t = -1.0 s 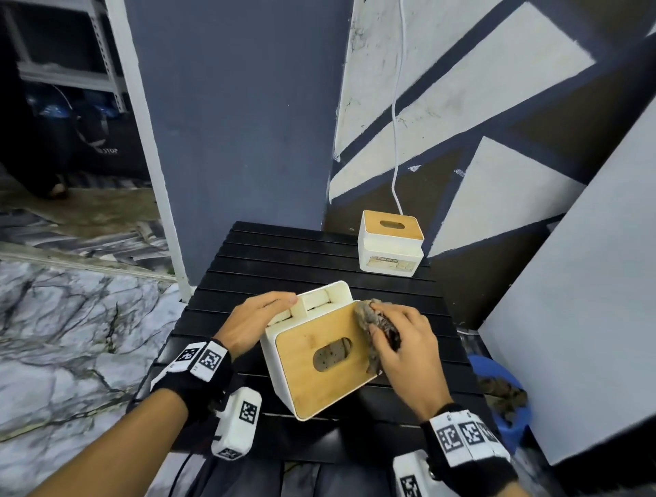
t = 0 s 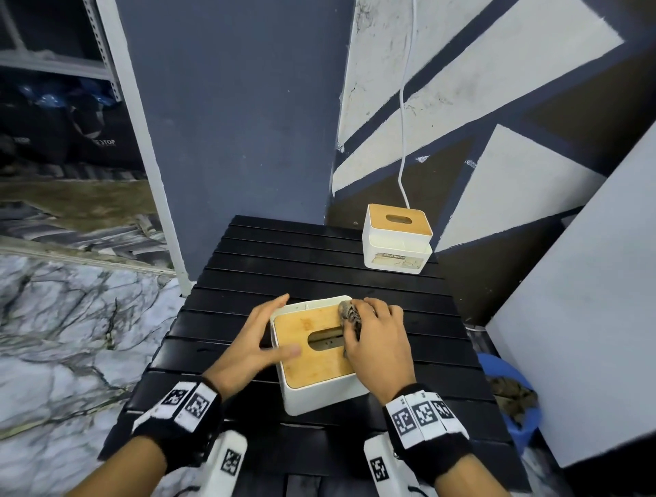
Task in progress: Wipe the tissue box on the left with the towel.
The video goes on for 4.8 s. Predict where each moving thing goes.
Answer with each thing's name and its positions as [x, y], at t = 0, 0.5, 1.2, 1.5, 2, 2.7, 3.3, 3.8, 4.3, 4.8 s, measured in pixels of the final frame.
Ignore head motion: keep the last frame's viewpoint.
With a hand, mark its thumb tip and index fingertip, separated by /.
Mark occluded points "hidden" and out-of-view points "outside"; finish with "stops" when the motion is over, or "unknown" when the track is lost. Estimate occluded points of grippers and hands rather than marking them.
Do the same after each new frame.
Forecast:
white tissue box with wooden lid: [320, 354] [328, 350] [327, 352] [322, 352] [321, 354] [314, 344] [312, 332] [317, 326] [299, 333] [285, 331]
grey-brown towel: [350, 315] [250, 338] [230, 371] [264, 409] [382, 365] [371, 487] stops
left hand: [301, 346]/[290, 295] [300, 398]/[288, 312] [299, 397]/[284, 313] [302, 402]/[282, 312] [311, 398]/[276, 309] [289, 327]/[279, 300] [277, 335]/[277, 300] [287, 322]/[302, 298] [268, 363]/[283, 320] [260, 360]/[270, 322]
right hand: [348, 317]/[353, 297] [276, 342]/[276, 322] [275, 359]/[264, 324] [307, 382]/[292, 347] [389, 350]/[386, 323] [315, 374]/[336, 334] [323, 354]/[337, 307] [293, 372]/[307, 335] [305, 380]/[321, 323] [307, 370]/[314, 318]

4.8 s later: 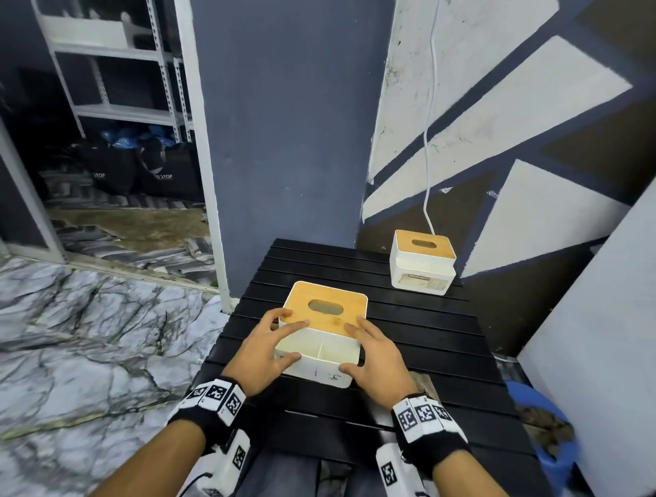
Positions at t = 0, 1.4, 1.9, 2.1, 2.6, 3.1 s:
white tissue box with wooden lid: [322, 332] [310, 255] [308, 242] stops
left hand: [300, 356]/[310, 324] [292, 271]/[291, 249] [292, 255]/[291, 235] [293, 252]/[291, 233] stops
right hand: [340, 367]/[346, 323] [326, 276]/[330, 253] [322, 262]/[327, 240] [322, 259]/[327, 237] stops

